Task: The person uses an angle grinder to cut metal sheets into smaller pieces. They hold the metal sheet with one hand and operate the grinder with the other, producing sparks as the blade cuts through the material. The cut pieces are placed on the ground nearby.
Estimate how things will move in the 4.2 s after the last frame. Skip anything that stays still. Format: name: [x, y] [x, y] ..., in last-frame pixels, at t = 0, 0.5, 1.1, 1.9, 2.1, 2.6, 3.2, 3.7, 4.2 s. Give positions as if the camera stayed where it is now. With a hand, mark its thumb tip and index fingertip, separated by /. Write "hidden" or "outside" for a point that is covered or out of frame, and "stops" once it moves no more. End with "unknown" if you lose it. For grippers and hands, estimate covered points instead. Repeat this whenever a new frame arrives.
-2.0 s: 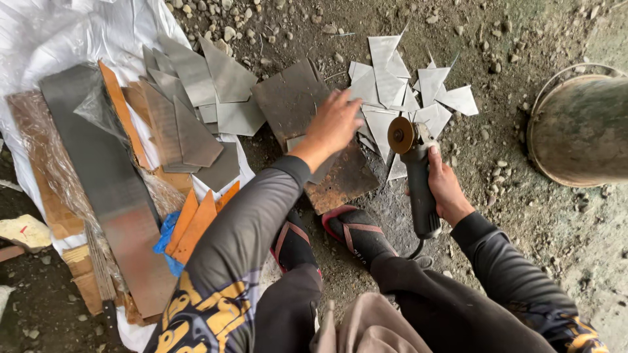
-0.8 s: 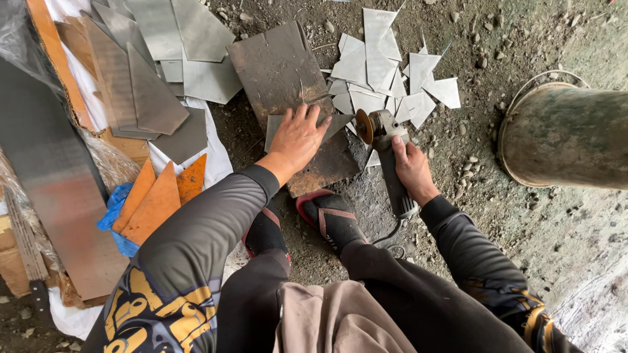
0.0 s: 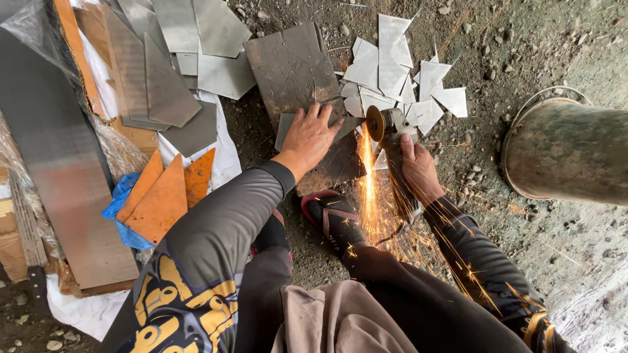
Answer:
angle grinder: [398, 165] [393, 167] [412, 172] [419, 178] [427, 188] [438, 182] [442, 187] [442, 191] [418, 185]
dull grey angular metal sheet: [315, 131] [313, 131] [314, 141] [209, 71] [170, 83] stops
silver pointed metal sheet: [375, 102] [375, 102] [375, 102] [375, 102] [375, 102] [375, 102] [384, 114] [351, 132] [323, 134]
left hand: [327, 131]/[341, 119] [326, 132]/[340, 119] [303, 144]/[315, 117] [185, 88]/[184, 90] [164, 69]/[121, 31] [392, 131]/[383, 139] [393, 129]/[378, 135] [328, 156]/[327, 161] [286, 164]/[278, 169]
right hand: [405, 137]/[400, 152] [402, 142]/[397, 159] [424, 145]/[409, 159] [434, 150]/[416, 163] [448, 164]/[427, 176] [466, 164]/[439, 174] [472, 169]/[442, 177] [471, 172]/[442, 180] [439, 165]/[420, 172]

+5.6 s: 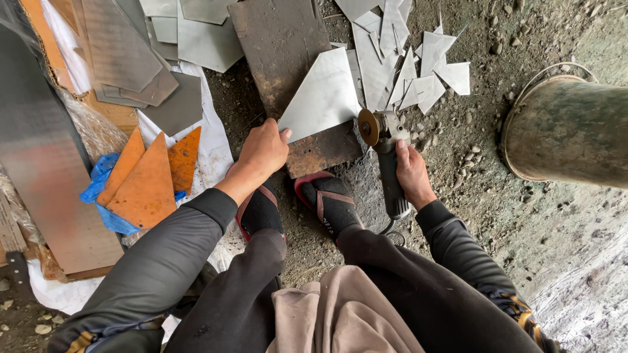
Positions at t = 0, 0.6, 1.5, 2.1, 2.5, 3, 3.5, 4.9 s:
angle grinder: [389, 165] [389, 162] [389, 148] [388, 148] [390, 149] [390, 147] [389, 146] [391, 141]
right hand: [401, 141]/[390, 153] [402, 138]/[392, 150] [397, 127]/[392, 139] [392, 126]/[385, 137] [394, 125]/[391, 137] [395, 124]/[392, 142] [395, 122]/[388, 131] [396, 118]/[395, 134]

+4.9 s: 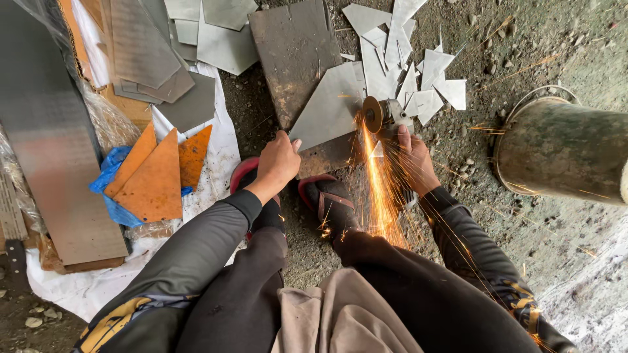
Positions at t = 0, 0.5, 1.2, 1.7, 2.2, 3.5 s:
right hand: [401, 130]/[398, 145] [401, 126]/[396, 142] [402, 128]/[396, 143] [403, 125]/[396, 143] [401, 123]/[389, 135] [403, 119]/[398, 135]

